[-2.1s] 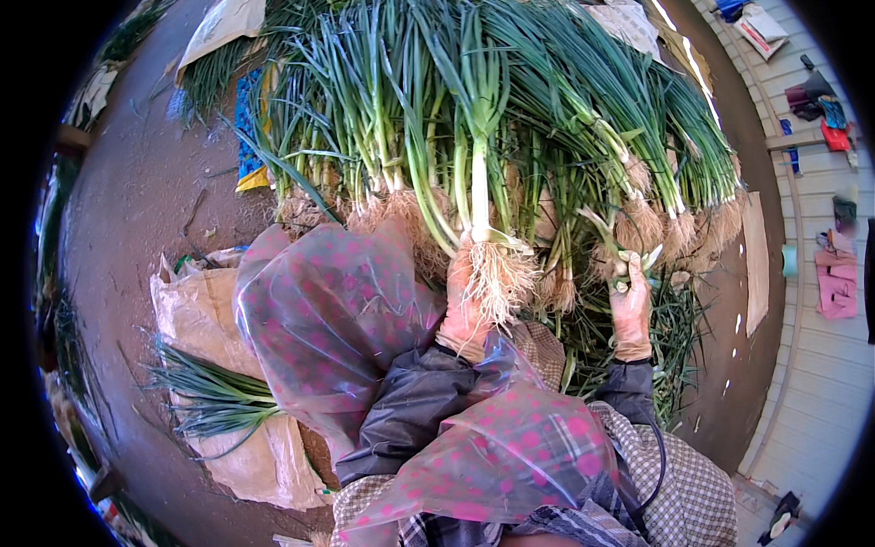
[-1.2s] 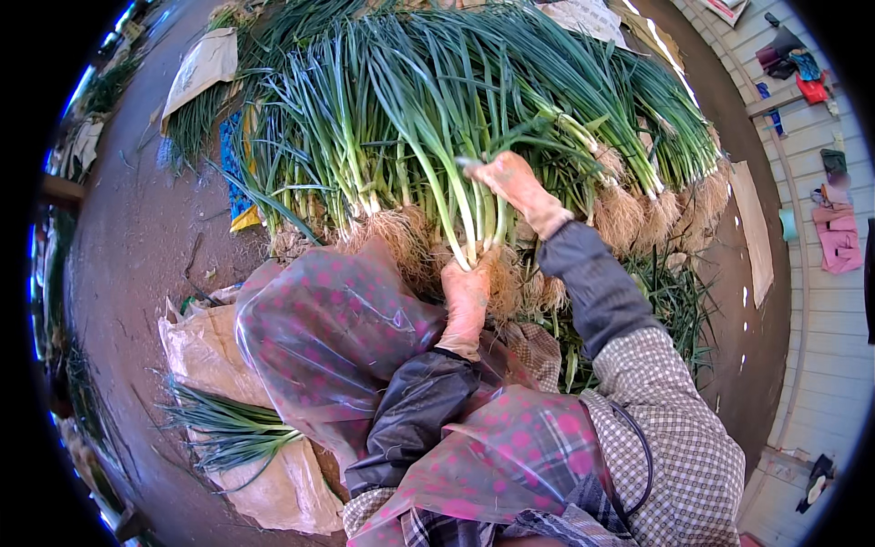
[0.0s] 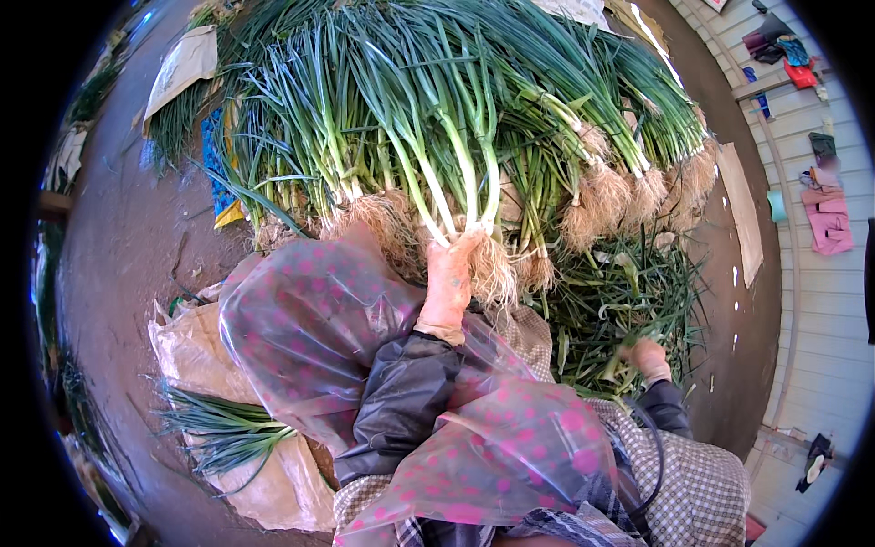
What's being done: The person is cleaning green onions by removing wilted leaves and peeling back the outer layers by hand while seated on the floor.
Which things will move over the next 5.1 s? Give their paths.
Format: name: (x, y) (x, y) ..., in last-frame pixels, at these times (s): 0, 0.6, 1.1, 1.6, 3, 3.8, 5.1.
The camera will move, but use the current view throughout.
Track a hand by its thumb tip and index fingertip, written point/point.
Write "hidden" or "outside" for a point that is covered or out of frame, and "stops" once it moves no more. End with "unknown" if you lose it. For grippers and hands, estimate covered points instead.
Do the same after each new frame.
bunch of green onions: (444, 150) (418, 157) (414, 172) (392, 180) (426, 179) (414, 186) (429, 153)
left hand: (474, 230)/(472, 216) (432, 234)/(452, 235) (447, 261)/(458, 277) (435, 266)/(448, 278) (475, 270)/(476, 265) (465, 250)/(472, 245) (501, 268)/(501, 253)
right hand: (619, 329)/(637, 332) (455, 262)/(457, 264) (480, 176)/(488, 153) (516, 36)/(513, 41) (442, 102)/(449, 96) (482, 200)/(485, 191) (537, 164)/(549, 149)

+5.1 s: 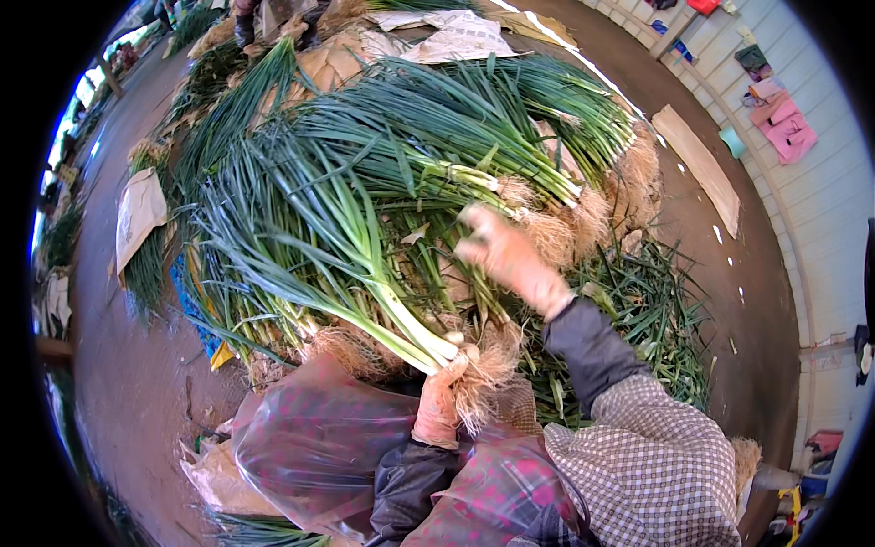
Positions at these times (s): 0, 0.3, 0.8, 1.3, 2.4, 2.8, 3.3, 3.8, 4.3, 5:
bunch of green onions: (362, 273) (343, 285) (363, 282) (355, 297) (357, 289) (354, 292) (355, 297) (350, 302) (351, 273) (351, 279)
left hand: (460, 359)/(459, 342) (440, 347)/(447, 330) (454, 340)/(452, 330) (430, 350)/(427, 341) (423, 356)/(434, 343) (421, 353)/(429, 338) (415, 357)/(427, 343) (402, 359)/(418, 342) (429, 348)/(438, 339) (445, 354)/(445, 338)
right hand: (466, 245)/(477, 220) (485, 202)/(501, 204) (417, 277)/(433, 263) (526, 378)/(522, 372) (419, 259)/(407, 270) (431, 299)/(431, 301) (485, 352)/(481, 313) (494, 347)/(485, 350) (433, 333)/(422, 324) (427, 328)/(424, 312)

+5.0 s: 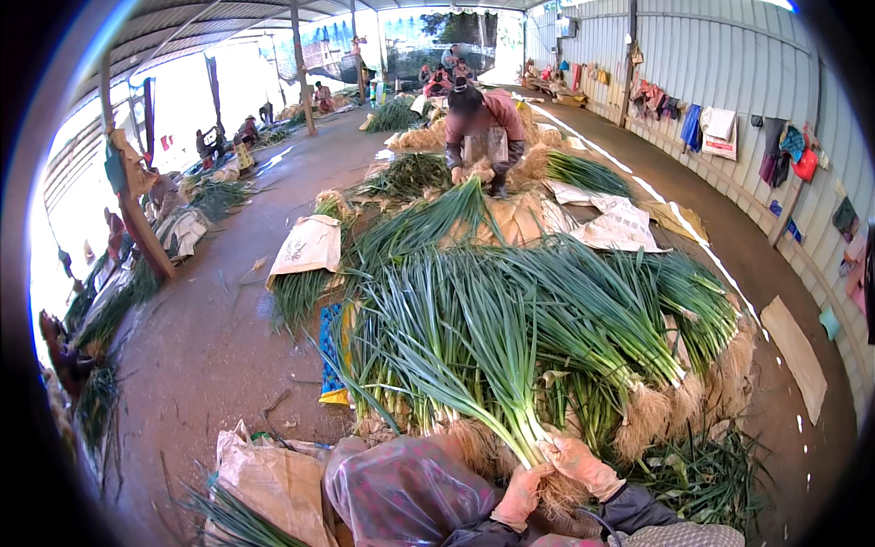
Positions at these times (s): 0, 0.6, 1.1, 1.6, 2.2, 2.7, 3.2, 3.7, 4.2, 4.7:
bunch of green onions: (503, 390) (520, 403) (508, 403) (510, 409) (510, 409) (511, 403) (505, 421) (502, 411) (497, 420) (501, 411)
left hand: (550, 466)/(553, 456) (552, 478)/(558, 469) (551, 465)/(555, 449) (552, 467)/(556, 454) (554, 466)/(557, 450) (547, 464)/(550, 448) (544, 481)/(548, 467) (526, 469)/(532, 457) (527, 482)/(541, 471) (530, 467)/(536, 452)
right hand: (543, 444)/(543, 434) (549, 456)/(550, 436) (626, 385)/(638, 395) (564, 406)/(562, 409) (582, 407)/(576, 419) (726, 400)/(732, 391) (573, 462)/(569, 458) (652, 409)/(633, 409) (543, 404)/(541, 404) (638, 429)/(628, 442)

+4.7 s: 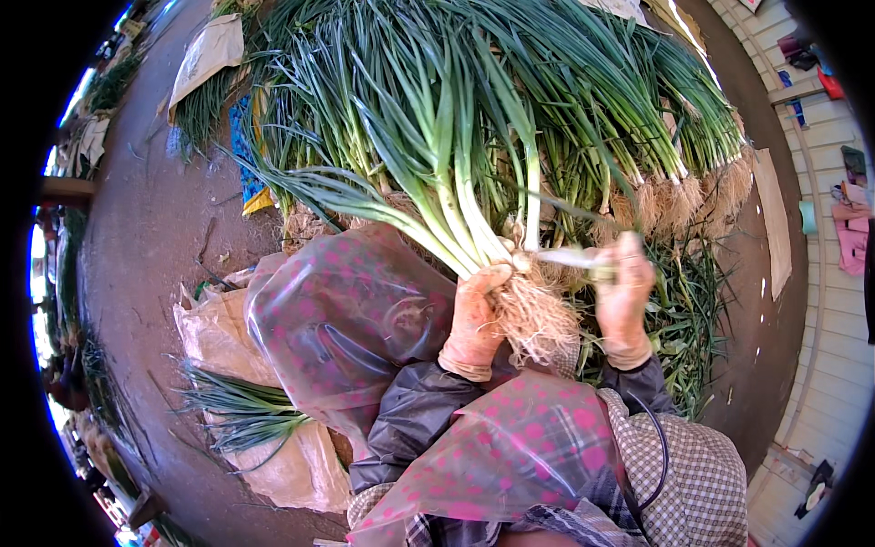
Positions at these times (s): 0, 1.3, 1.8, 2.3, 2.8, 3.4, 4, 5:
bunch of green onions: (448, 185) (448, 192) (454, 202) (423, 203) (468, 187) (446, 191) (441, 195) (443, 201)
left hand: (494, 270)/(502, 245) (468, 287)/(480, 263) (502, 300)/(513, 259) (481, 327)/(483, 300) (523, 280)/(525, 261) (493, 271)/(498, 252) (486, 275)/(495, 258) (510, 286)/(510, 267)
right hand: (645, 238)/(629, 253) (514, 248)/(490, 249) (514, 296)/(512, 288) (494, 247)/(512, 237) (538, 228)/(528, 228) (603, 299)/(597, 301) (516, 262)/(498, 251) (579, 296)/(583, 286)

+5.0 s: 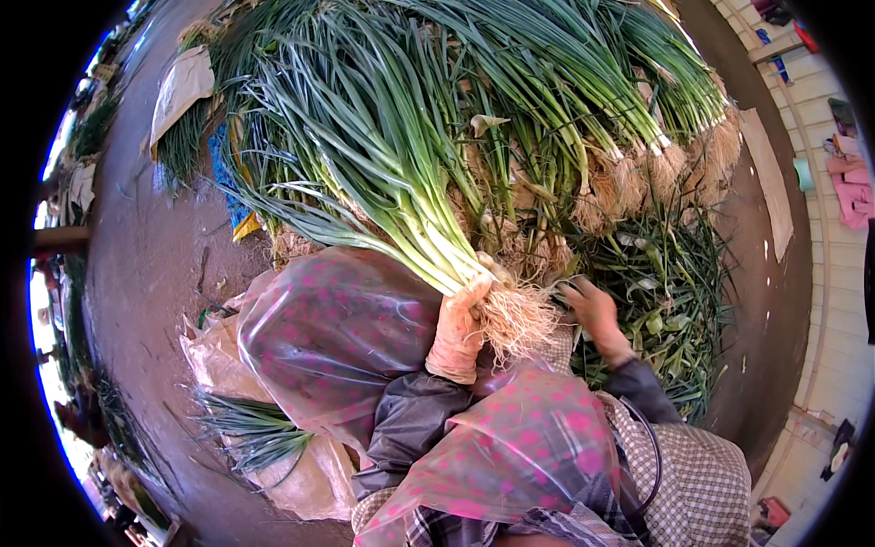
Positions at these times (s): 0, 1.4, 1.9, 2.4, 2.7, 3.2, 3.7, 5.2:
bunch of green onions: (410, 205) (413, 198) (410, 193) (415, 197) (412, 193) (386, 200) (431, 207) (432, 192)
left hand: (487, 283)/(487, 263) (479, 274)/(485, 249) (474, 270)/(473, 251) (467, 276)/(471, 246) (460, 275)/(471, 254) (440, 286)/(451, 261) (499, 298)/(503, 263) (498, 264)/(519, 255)
right hand: (571, 282)/(575, 271) (486, 142)/(472, 161) (518, 278)/(517, 268) (648, 298)/(657, 290) (502, 255)/(499, 246) (485, 266)/(487, 259) (520, 241)/(517, 229) (550, 287)/(544, 287)

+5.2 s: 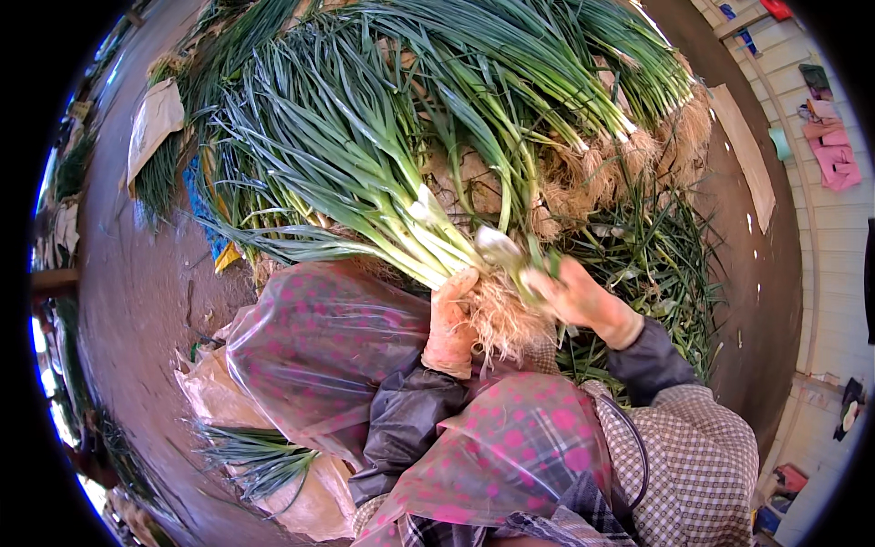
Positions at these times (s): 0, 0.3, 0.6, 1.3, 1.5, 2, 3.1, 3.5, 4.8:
bunch of green onions: (394, 208) (382, 215) (365, 229) (379, 231) (378, 224) (408, 224) (388, 220) (368, 228) (424, 206)
small clump of unpeeled green onions: (520, 148) (520, 148) (520, 148) (520, 148) (520, 148) (520, 148) (513, 147) (496, 135) (505, 167)
left hand: (466, 272)/(487, 260) (440, 305)/(453, 271) (417, 310)/(432, 275) (445, 303)/(454, 275) (453, 311)/(471, 292) (478, 305)/(493, 291) (445, 324)/(466, 283) (414, 359)/(445, 310) (490, 275)/(501, 252)
right hand: (519, 289)/(513, 290) (680, 201)/(663, 184) (476, 295)/(451, 250) (542, 251)/(525, 240) (447, 232)/(427, 230) (489, 272)/(492, 263) (519, 164)/(500, 182) (426, 128)/(434, 148) (510, 198)/(506, 214)

